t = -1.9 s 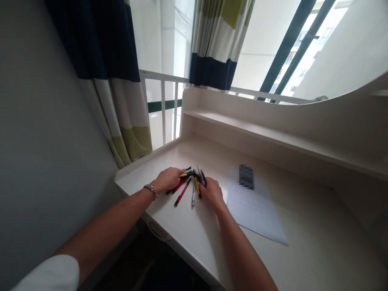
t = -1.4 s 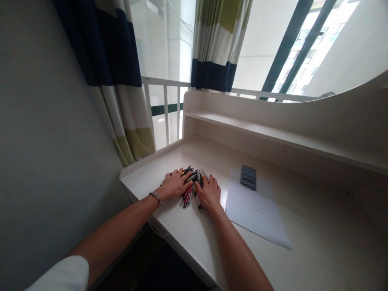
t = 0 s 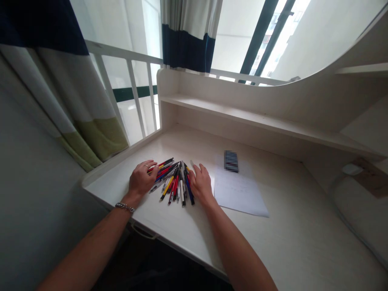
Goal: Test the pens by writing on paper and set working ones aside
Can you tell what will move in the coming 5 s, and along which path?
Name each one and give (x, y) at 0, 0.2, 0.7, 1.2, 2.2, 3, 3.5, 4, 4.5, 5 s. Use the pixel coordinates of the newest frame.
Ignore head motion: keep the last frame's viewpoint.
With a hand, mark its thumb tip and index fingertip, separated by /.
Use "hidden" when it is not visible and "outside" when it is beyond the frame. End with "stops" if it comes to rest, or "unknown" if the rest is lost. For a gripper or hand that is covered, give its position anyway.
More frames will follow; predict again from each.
clear gray pen: (193, 167) (193, 167) (201, 174) (203, 163) (236, 183) (223, 180) (220, 175) (222, 180) stops
white sheet of paper: (238, 189) (238, 189) (238, 189) (238, 189) (234, 187) (219, 184) (223, 185) stops
left hand: (158, 166)/(158, 164) (183, 170)/(186, 165) (199, 167)/(192, 167) (201, 166)/(197, 168) (225, 174)/(224, 176) (213, 183)/(214, 172) (208, 171)/(207, 171) (216, 180)/(215, 179) (217, 178)/(217, 179) (219, 179)/(219, 179)
right hand: (192, 171)/(193, 166) (213, 174)/(211, 168) (246, 191)/(246, 184) (243, 194)/(243, 188) (243, 194)/(245, 190) (229, 192)/(233, 187) (248, 197)/(245, 192) (240, 192)/(238, 187) (229, 183)/(227, 180) (228, 183)/(226, 180)

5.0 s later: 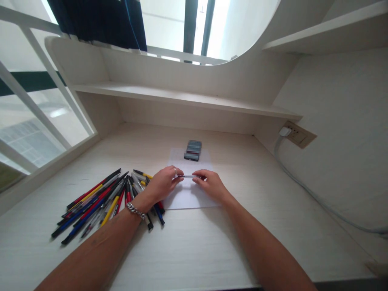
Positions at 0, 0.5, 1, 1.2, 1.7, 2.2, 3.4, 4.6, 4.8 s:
right hand: (194, 178)/(191, 175) (196, 174)/(194, 180) (196, 175)/(193, 175) (196, 176)/(192, 174) (193, 179)/(192, 172) (195, 173)/(194, 182) (194, 178)/(193, 175) stops

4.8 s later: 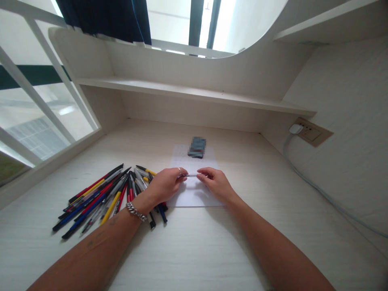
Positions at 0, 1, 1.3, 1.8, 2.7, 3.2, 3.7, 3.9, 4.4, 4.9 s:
clear gray pen: (190, 175) (184, 174) (182, 173) (181, 173) (181, 172) (179, 172) (180, 172) (182, 173) (179, 170) (184, 173)
clear pen barrel: hidden (201, 172) (205, 171) (208, 168) (196, 166) stops
thin black ink refill: hidden (191, 174) (190, 173) (189, 172) (189, 171) (187, 172) (188, 171) (190, 173) (199, 171) (196, 174)
left hand: (186, 178)/(189, 176) (182, 176)/(186, 176) (180, 175)/(184, 176) (179, 174)/(183, 174) (179, 175)/(184, 175) (178, 174)/(181, 174) (179, 174)/(183, 175) (180, 175)/(184, 176) (180, 173)/(182, 170) (186, 176)/(189, 173)
right hand: (198, 176)/(197, 174) (203, 173)/(201, 170) (207, 173)/(205, 169) (211, 169)/(210, 165) (197, 167)/(194, 167) (205, 168)/(200, 168) (202, 168)/(198, 167) (196, 172)/(193, 171) (207, 172)/(204, 172) (197, 171)/(193, 172)

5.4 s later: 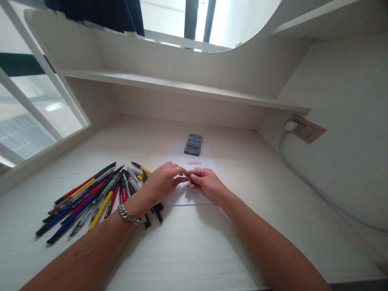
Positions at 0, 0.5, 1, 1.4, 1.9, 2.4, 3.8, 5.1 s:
thin black ink refill: (190, 177) (192, 178) (196, 180) (197, 182) (197, 180) (196, 174) stops
right hand: (187, 175)/(184, 175) (188, 176)/(186, 175) (199, 175)/(193, 172) (199, 172)/(194, 168) (202, 178)/(198, 179) (198, 170)/(194, 169) (194, 178)/(192, 176) (202, 180)/(199, 179)

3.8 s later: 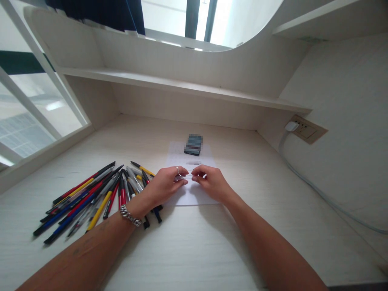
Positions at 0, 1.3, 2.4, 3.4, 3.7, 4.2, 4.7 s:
right hand: (194, 178)/(191, 176) (202, 180)/(199, 179) (201, 172)/(198, 172) (200, 172)/(195, 170) (201, 175)/(197, 176) (200, 170)/(196, 170) (198, 170)/(194, 166)

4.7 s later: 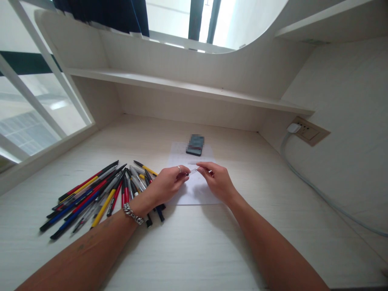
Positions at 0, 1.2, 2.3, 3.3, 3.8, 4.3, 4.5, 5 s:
clear gray pen: (188, 174) (181, 168) (182, 169) (183, 171) (183, 172) (183, 172) (182, 171) (180, 169)
left hand: (188, 177)/(191, 175) (182, 172)/(184, 169) (184, 172)/(186, 171) (183, 173)/(186, 171) (183, 173)/(186, 172) (183, 174)/(187, 172) (182, 173)/(186, 171) (181, 172)/(184, 170)
right hand: (200, 170)/(196, 166) (211, 165)/(206, 166) (204, 167)/(200, 166) (212, 163)/(209, 162) (212, 164)/(208, 164) (207, 170)/(203, 163) (206, 163)/(201, 160) (203, 162)/(200, 161)

